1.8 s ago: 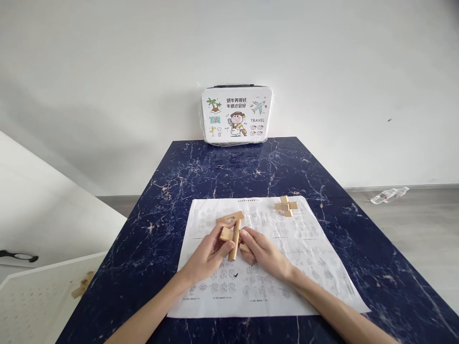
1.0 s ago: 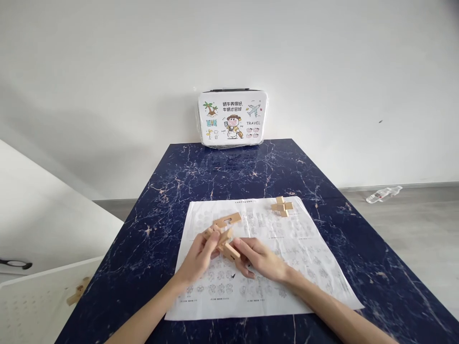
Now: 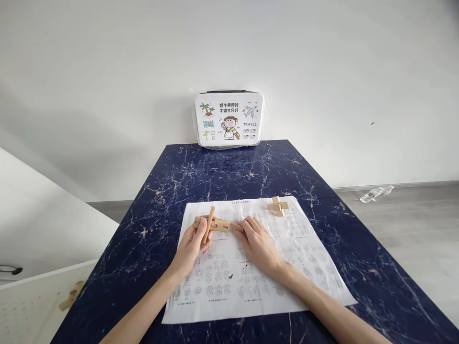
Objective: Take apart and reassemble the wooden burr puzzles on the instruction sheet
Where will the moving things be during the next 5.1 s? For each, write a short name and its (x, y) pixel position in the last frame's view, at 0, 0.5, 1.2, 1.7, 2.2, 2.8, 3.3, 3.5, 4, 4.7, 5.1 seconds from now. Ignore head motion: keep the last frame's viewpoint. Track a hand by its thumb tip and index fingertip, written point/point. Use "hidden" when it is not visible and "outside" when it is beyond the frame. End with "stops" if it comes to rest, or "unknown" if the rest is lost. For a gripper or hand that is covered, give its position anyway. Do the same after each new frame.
brown wooden puzzle piece with side notch: (235, 226) (236, 214) (232, 223) (233, 223) (234, 219) (230, 225) (226, 234) (226, 240) (223, 245) (224, 239) (254, 229)
brown wooden puzzle piece with closed slot: (214, 225) (222, 229) (222, 233) (223, 234) (224, 231) (227, 233) (228, 231) (228, 237) (228, 239) (230, 239) (259, 230)
brown wooden puzzle piece with cross notch: (209, 225) (219, 236) (216, 233) (216, 235) (217, 232) (219, 235) (235, 232) (235, 238) (235, 244) (232, 235) (256, 227)
left hand: (208, 218)/(217, 224) (225, 236)/(226, 225) (222, 239)/(224, 233) (224, 239)/(226, 234) (229, 246)/(229, 229) (230, 245)/(232, 231) (229, 251)/(218, 221) (231, 257)/(218, 214) (230, 259)/(227, 215) (229, 248)/(226, 217) (221, 233)/(220, 216)
right hand: (238, 229)/(236, 233) (248, 218)/(241, 225) (243, 226)/(240, 229) (244, 224)/(242, 227) (245, 221)/(243, 226) (243, 224)/(240, 229) (240, 233)/(238, 238) (239, 237)/(238, 242) (235, 239)/(233, 243) (239, 230)/(238, 237) (271, 222)/(271, 230)

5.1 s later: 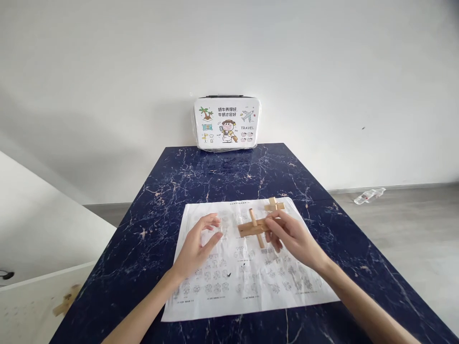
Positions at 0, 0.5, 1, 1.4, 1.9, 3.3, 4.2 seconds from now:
brown wooden puzzle piece with side notch: (252, 227) (296, 223) stops
brown wooden puzzle piece with closed slot: (257, 228) (294, 224) stops
brown wooden puzzle piece with cross notch: (255, 226) (296, 223) stops
pale notched wooden puzzle block: (274, 205) (274, 205) (274, 205) (274, 205) (274, 205) (274, 205) (235, 231)
pale notched wooden puzzle block: (273, 204) (273, 204) (273, 204) (273, 204) (273, 204) (273, 204) (235, 229)
pale wooden puzzle key block: (278, 206) (278, 206) (278, 206) (278, 206) (278, 206) (278, 206) (239, 233)
left hand: (221, 232)/(219, 217) (221, 232)/(223, 226) (217, 231)/(220, 229) (211, 288)/(209, 257) (205, 285)/(203, 259) (214, 265)/(215, 246) (210, 240)/(214, 232)
right hand: (269, 221)/(269, 229) (307, 226)/(306, 226) (279, 270)/(275, 263) (268, 280)/(264, 281) (269, 280)/(263, 281) (255, 227)/(263, 211) (244, 239)/(247, 247)

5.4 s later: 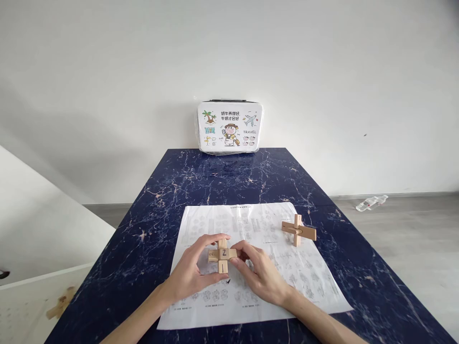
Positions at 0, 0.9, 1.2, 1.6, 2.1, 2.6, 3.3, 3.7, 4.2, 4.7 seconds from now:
pale notched wooden puzzle block: (223, 256) (220, 258) (221, 256) (219, 256) (200, 238) (189, 226) (185, 225) stops
pale notched wooden puzzle block: (223, 252) (219, 249) (221, 248) (217, 251) (213, 253) (226, 241) (218, 260) (208, 239) (213, 247) (198, 224)
pale wooden puzzle key block: (227, 254) (229, 256) (228, 255) (226, 254) (222, 258) (227, 247) (226, 252) (233, 233) (220, 245) (203, 220)
left hand: (228, 275)/(226, 238) (216, 256)/(231, 244) (226, 282)/(226, 234) (231, 281)/(228, 243) (215, 260)/(211, 229) (198, 229)/(188, 210) (229, 278)/(227, 242) (219, 251)/(211, 226) (224, 262)/(222, 231) (208, 228)/(202, 209)
right hand: (233, 257)/(234, 263) (233, 261)/(227, 252) (234, 260)/(230, 252) (234, 260)/(228, 251) (228, 265)/(227, 261) (236, 246)/(238, 251) (230, 255)/(235, 259) (238, 241)/(241, 241) (234, 257)/(225, 254) (235, 259)/(227, 256)

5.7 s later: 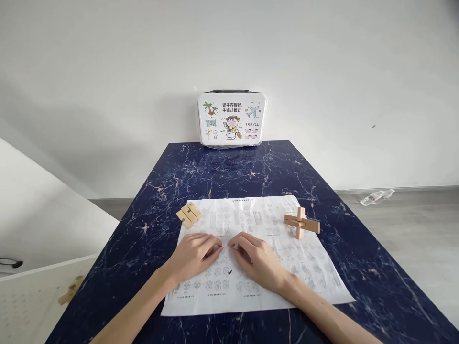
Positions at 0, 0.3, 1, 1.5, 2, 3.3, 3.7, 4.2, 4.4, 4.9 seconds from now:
brown wooden puzzle piece with side notch: (302, 224) (302, 224) (307, 225) (277, 222) (222, 259) (222, 253) (221, 248) stops
brown wooden puzzle piece with closed slot: (300, 223) (300, 223) (303, 218) (277, 216) (217, 255) (216, 247) (217, 245) (219, 243) stops
brown wooden puzzle piece with cross notch: (302, 222) (302, 222) (286, 219) (273, 216) (226, 256) (225, 245) (223, 241) (224, 239) stops
left hand: (220, 247)/(219, 248) (220, 246)/(220, 249) (220, 247)/(220, 250) (219, 245)/(220, 249) (227, 294)/(230, 229) (233, 281)/(227, 227) (230, 274)/(225, 224) (233, 267)/(226, 224) (233, 268)/(225, 224) (232, 268)/(225, 220)
right hand: (237, 249)/(229, 249) (248, 229)/(253, 228) (282, 229)/(297, 227) (268, 228)/(272, 240) (227, 263)/(241, 278) (233, 243)/(234, 242) (235, 239)/(236, 238) (233, 237)/(235, 242) (233, 237)/(235, 244) (235, 235)/(234, 239)

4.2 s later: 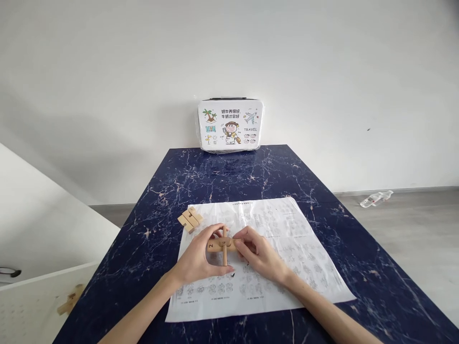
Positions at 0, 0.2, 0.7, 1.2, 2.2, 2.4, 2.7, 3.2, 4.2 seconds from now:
brown wooden puzzle piece with side notch: (224, 249) (225, 248) (224, 247) (221, 246) (219, 253) (219, 255) (222, 255) (226, 243) (226, 234)
brown wooden puzzle piece with closed slot: (221, 246) (220, 245) (221, 243) (218, 242) (219, 245) (219, 245) (222, 241) (226, 232) (227, 229)
brown wooden puzzle piece with cross notch: (226, 242) (225, 241) (225, 239) (221, 234) (220, 237) (219, 239) (220, 236) (228, 229) (222, 232)
left hand: (235, 270)/(228, 228) (235, 271)/(227, 227) (234, 271)/(226, 223) (224, 260)/(227, 226) (222, 271)/(224, 227) (222, 275)/(223, 228) (225, 275)/(221, 227) (220, 252)/(210, 223) (225, 244)/(222, 262)
right hand: (235, 240)/(237, 245) (235, 240)/(237, 247) (237, 238)/(236, 242) (235, 249)/(232, 243) (236, 253)/(232, 250) (235, 253)/(233, 250) (237, 249)/(234, 247) (243, 239)/(239, 238) (237, 243)/(239, 221)

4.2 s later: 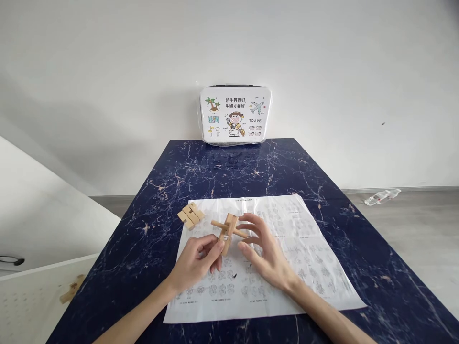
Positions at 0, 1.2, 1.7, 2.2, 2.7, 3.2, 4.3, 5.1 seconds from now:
brown wooden puzzle piece with side notch: (228, 234) (238, 237) (238, 237) (238, 237) (238, 237) (238, 237) (238, 237) (229, 252)
brown wooden puzzle piece with closed slot: (229, 229) (224, 227) (231, 228) (231, 227) (233, 224) (233, 225) (245, 241) (239, 257)
brown wooden puzzle piece with cross notch: (224, 232) (223, 234) (226, 243) (225, 242) (226, 242) (226, 242) (222, 231) (223, 250)
left hand: (227, 245)/(223, 263) (221, 238)/(215, 261) (228, 248)/(219, 270) (228, 247)/(218, 269) (226, 246)/(218, 267) (227, 246)/(219, 269) (221, 240)/(214, 250) (241, 287)/(236, 228)
right hand: (240, 244)/(242, 219) (237, 244)/(235, 231) (246, 237)/(244, 240) (245, 236)/(242, 240) (247, 233)/(245, 237) (246, 232)/(246, 238) (255, 223)/(259, 232) (247, 233)/(238, 228)

